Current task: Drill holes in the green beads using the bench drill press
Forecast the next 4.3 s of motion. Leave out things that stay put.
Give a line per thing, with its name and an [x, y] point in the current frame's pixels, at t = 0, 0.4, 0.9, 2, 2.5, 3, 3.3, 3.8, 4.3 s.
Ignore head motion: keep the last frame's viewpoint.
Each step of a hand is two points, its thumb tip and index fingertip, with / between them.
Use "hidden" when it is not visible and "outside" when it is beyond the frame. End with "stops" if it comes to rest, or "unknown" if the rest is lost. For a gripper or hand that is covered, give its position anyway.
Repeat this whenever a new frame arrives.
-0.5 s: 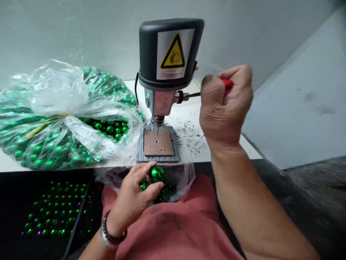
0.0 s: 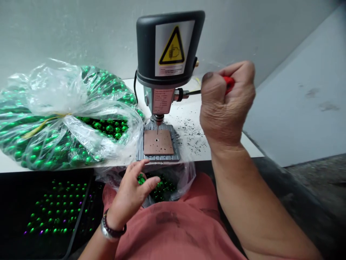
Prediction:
drill press lever with red knob: [227, 84] [226, 82] [225, 84] [228, 84] [217, 109] [208, 120] [224, 95] [231, 75] [230, 80]
shiny green bead: [141, 178] [147, 162] [153, 143] [158, 137] [158, 137] [158, 138] [158, 138] [155, 153] [156, 163]
left hand: [156, 179]/[151, 162] [156, 168]/[151, 155] [158, 147]/[153, 138] [161, 140]/[159, 133] [160, 141]/[157, 134] [160, 140]/[157, 134] [160, 142]/[158, 134] [155, 160]/[154, 146] [159, 170]/[157, 155]
right hand: [211, 75]/[217, 82] [211, 72]/[215, 84] [210, 70]/[215, 81] [214, 71]/[217, 82] [202, 102]/[206, 106] [195, 117]/[199, 117] [208, 87]/[209, 95] [215, 63]/[215, 78] [212, 69]/[215, 80]

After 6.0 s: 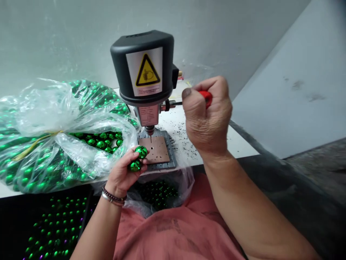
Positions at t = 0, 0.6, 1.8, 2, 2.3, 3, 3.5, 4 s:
drill press lever with red knob: [204, 98] [204, 100] [201, 120] [199, 124] [196, 129] [205, 93] [205, 97] [206, 98]
shiny green bead: [141, 152] [146, 147] [152, 147] [152, 147] [152, 146] [148, 154] [154, 177] [154, 183]
shiny green bead: [135, 165] [139, 162] hidden hidden hidden hidden [141, 191] [140, 194]
left hand: [140, 154]/[140, 150] [149, 148]/[146, 141] [155, 150]/[152, 142] [155, 150]/[151, 142] [155, 150]/[152, 143] [151, 158]/[147, 149] [157, 185]/[154, 167] [158, 192]/[151, 167]
right hand: [188, 89]/[193, 99] [187, 89]/[192, 98] [189, 111]/[191, 118] [187, 116]/[190, 123] [183, 124]/[186, 126] [187, 85]/[192, 94] [187, 91]/[193, 97] [187, 92]/[192, 98]

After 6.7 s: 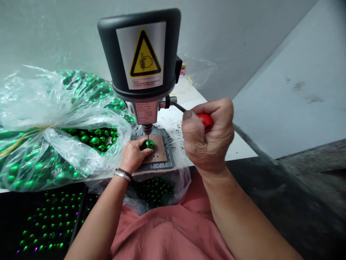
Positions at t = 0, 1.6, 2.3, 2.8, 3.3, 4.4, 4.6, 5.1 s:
drill press lever with red knob: [204, 121] [213, 91] [212, 96] [211, 96] [212, 97] stops
shiny green bead: [149, 145] [144, 171] [145, 185] [146, 191] hidden hidden hidden hidden
shiny green bead: hidden hidden hidden hidden hidden [137, 149] [139, 147] [146, 145]
left hand: [151, 150]/[151, 145] [147, 180]/[145, 163] [146, 201]/[147, 171] [146, 205]/[148, 175] [111, 142]/[110, 137] [139, 153]/[138, 142] [144, 150]/[140, 142] [149, 149]/[147, 141]
right hand: [188, 114]/[194, 121] [192, 82]/[197, 90] [190, 89]/[194, 95] [190, 89]/[195, 94] [191, 87]/[194, 92] [191, 86]/[195, 97] [190, 88]/[194, 98] [195, 88]/[195, 97]

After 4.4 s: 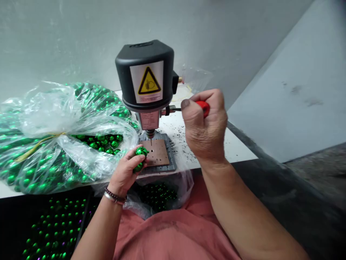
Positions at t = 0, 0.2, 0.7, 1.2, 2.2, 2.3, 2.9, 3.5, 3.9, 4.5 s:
drill press lever with red knob: [201, 108] [201, 109] [202, 109] [202, 112] [194, 135] [191, 140] [202, 109] [202, 111] stops
shiny green bead: [142, 152] [143, 150] [150, 149] [152, 149] [152, 148] [152, 149] [151, 161] hidden hidden hidden
shiny green bead: [138, 166] hidden hidden hidden hidden hidden [142, 168] [144, 171] [145, 160] [143, 148]
left hand: [144, 156]/[142, 146] [148, 153]/[144, 147] [153, 153]/[151, 145] [155, 153]/[151, 144] [154, 153]/[152, 144] [154, 153]/[152, 145] [152, 167]/[150, 156] [144, 169]/[146, 161] [145, 160]/[145, 156] [147, 150]/[141, 140]
right hand: [186, 99]/[190, 107] [185, 101]/[190, 107] [189, 101]/[190, 107] [186, 105]/[191, 111] [182, 132]/[185, 131] [181, 136]/[183, 135] [187, 101]/[191, 107] [187, 102]/[190, 109] [186, 104]/[190, 111] [185, 106]/[191, 110]

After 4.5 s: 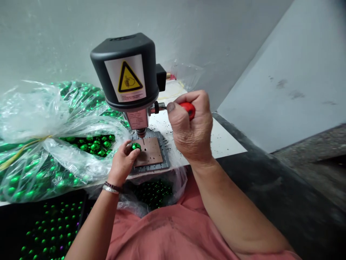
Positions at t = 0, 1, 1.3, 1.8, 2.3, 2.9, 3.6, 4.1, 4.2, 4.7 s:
drill press lever with red knob: [187, 110] [185, 121] [184, 127] [181, 137] [188, 95] [188, 99] [188, 101] [187, 103] stops
shiny green bead: [136, 148] [145, 147] [145, 148] [145, 147] [141, 158] hidden hidden hidden hidden hidden
shiny green bead: hidden hidden hidden hidden hidden hidden [109, 143] [138, 158] [136, 156] [137, 148]
shiny green bead: hidden hidden hidden hidden hidden hidden [103, 157] [132, 172] [132, 170] hidden
left hand: [140, 149]/[133, 140] [148, 151]/[146, 145] [147, 151]/[147, 145] [147, 152]/[147, 146] [144, 164]/[141, 154] [101, 145]/[102, 138] [108, 147]/[110, 136] [132, 158]/[134, 154] [132, 159]/[135, 154] [141, 150]/[136, 144]
right hand: [170, 104]/[176, 108] [171, 114]/[177, 117] [172, 121]/[176, 125] [170, 132]/[173, 132] [171, 86]/[175, 97] [169, 93]/[176, 100] [170, 93]/[175, 101] [169, 95]/[175, 103] stops

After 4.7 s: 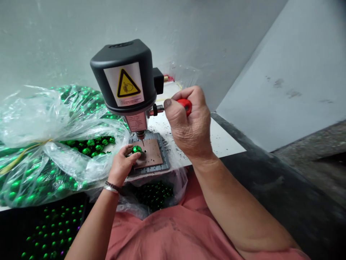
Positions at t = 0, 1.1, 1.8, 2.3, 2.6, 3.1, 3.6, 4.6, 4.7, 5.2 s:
drill press lever with red knob: [184, 107] [183, 119] [177, 141] [184, 99] [183, 103] [183, 105] [184, 108] [182, 126] [184, 107] [183, 105]
shiny green bead: [137, 150] [145, 150] [144, 150] [148, 162] hidden hidden hidden hidden hidden hidden
shiny green bead: hidden hidden hidden [140, 164] [140, 158] [141, 150] [145, 149] [144, 149] [144, 149] [143, 158]
left hand: [141, 152]/[136, 146] [148, 153]/[144, 145] [147, 154]/[144, 146] [150, 167]/[146, 157] unknown
right hand: [167, 100]/[173, 105] [170, 115]/[175, 118] [168, 136]/[170, 135] [167, 91]/[174, 101] [168, 95]/[173, 103] [167, 97]/[173, 104] [169, 102]/[174, 109] [169, 120]/[172, 122] [167, 104]/[172, 109] [168, 98]/[175, 106]

